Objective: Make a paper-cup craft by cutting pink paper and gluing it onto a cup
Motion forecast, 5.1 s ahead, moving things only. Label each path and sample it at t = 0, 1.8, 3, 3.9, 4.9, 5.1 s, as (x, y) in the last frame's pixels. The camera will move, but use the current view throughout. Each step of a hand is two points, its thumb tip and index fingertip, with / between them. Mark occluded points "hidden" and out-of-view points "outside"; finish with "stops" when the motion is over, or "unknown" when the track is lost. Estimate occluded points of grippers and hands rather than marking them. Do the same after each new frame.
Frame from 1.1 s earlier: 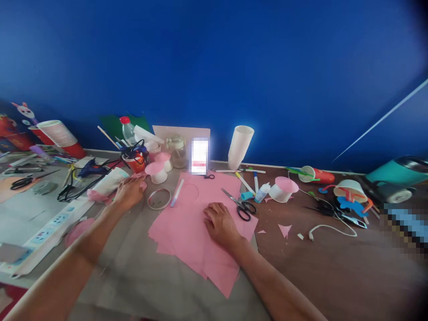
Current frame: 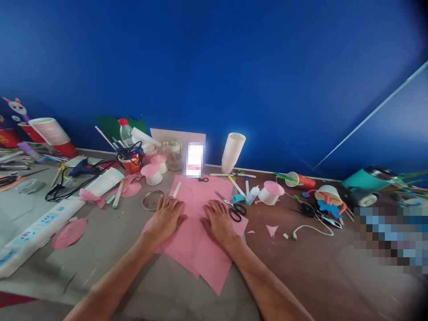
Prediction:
pink paper sheet: (201, 237) (202, 204) (172, 187) hidden (159, 179) (152, 177)
large black-handled scissors: (233, 208) hidden hidden (229, 206) (236, 209) (229, 241)
right hand: (203, 217)/(203, 208) (227, 198)/(224, 195) (226, 193)/(219, 194) (235, 214)/(234, 207) (236, 213)/(232, 204) (232, 239)/(219, 230)

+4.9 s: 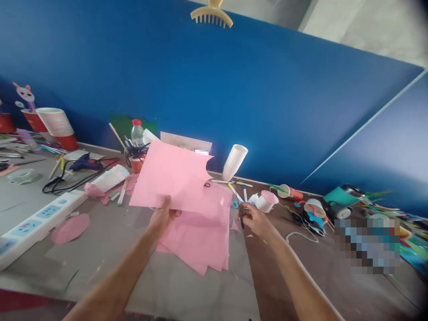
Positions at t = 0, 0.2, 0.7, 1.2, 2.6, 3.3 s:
pink paper sheet: (173, 178) (166, 176) (162, 178) (165, 179) (169, 179) (170, 179)
large black-handled scissors: (240, 212) (241, 237) (198, 213) stops
left hand: (173, 194)/(173, 195) (169, 192)/(173, 196) (166, 188)/(174, 195) (168, 189)/(176, 203) (175, 193)/(179, 200) (175, 194)/(180, 201)
right hand: (239, 216)/(235, 208) (243, 235)/(227, 229) (196, 211)/(189, 213) (192, 212)/(188, 211) stops

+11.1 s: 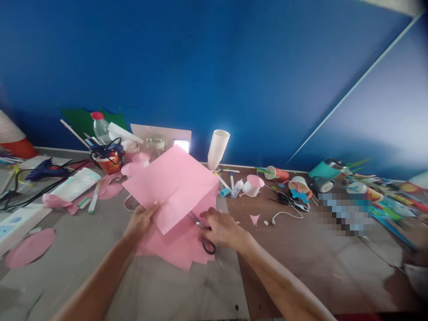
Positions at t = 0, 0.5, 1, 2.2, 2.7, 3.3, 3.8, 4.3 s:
pink paper sheet: (173, 185) (182, 199) hidden (191, 197) stops
large black-handled scissors: (204, 235) (224, 227) (238, 235) stops
glue stick: (237, 188) (237, 188) (238, 188) (201, 203) stops
left hand: (161, 200)/(162, 198) (172, 209)/(171, 207) unknown
right hand: (201, 229)/(201, 219) (229, 237)/(226, 231) (236, 192)/(240, 189) (197, 205)/(201, 209) (203, 199)/(205, 208) (202, 200)/(203, 207) stops

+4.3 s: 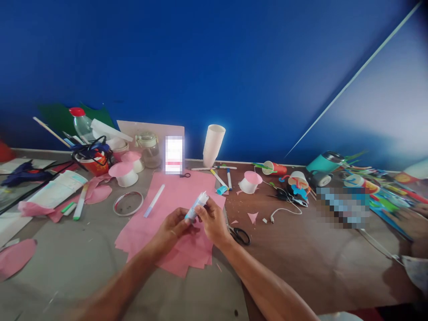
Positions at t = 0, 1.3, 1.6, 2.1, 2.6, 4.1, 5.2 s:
glue stick: (197, 207) (182, 209) (182, 212) (186, 212) (189, 214) (229, 184) (225, 184)
blue glue stick cap: (222, 190) (219, 190) (217, 192) (203, 203) (202, 207) (241, 187) (232, 193)
left hand: (192, 219)/(191, 219) (190, 216)/(188, 208) (189, 218)/(188, 208) (189, 219)/(190, 209) (189, 221)/(191, 211) (180, 212)/(181, 209) (156, 201)/(160, 191)
right hand: (195, 205)/(198, 211) (225, 194)/(217, 185) (222, 193)/(213, 190) (203, 209)/(195, 198) (202, 213)/(191, 202) (234, 184)/(232, 182) (180, 238)/(179, 216)

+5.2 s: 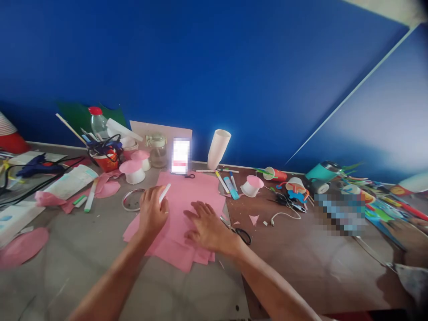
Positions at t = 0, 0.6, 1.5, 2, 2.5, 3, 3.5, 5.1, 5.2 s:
white marker with lavender cap: (163, 194) (165, 196) (207, 205) (209, 207) (226, 193) (219, 197) (207, 200) (213, 197) (213, 197)
left hand: (164, 198)/(168, 188) (159, 202)/(162, 195) (201, 218)/(198, 225) (201, 217)/(197, 230) (192, 209)/(192, 215) (189, 223)/(196, 216) (190, 224)/(195, 214) (200, 249)/(207, 240) (198, 237)/(205, 231)
right hand: (186, 233)/(185, 213) (194, 248)/(183, 226) (207, 198)/(208, 205) (209, 198)/(212, 208) (228, 190)/(224, 192) (215, 202)/(211, 191) (205, 213)/(198, 201) (213, 209)/(206, 195) (214, 208)/(206, 195)

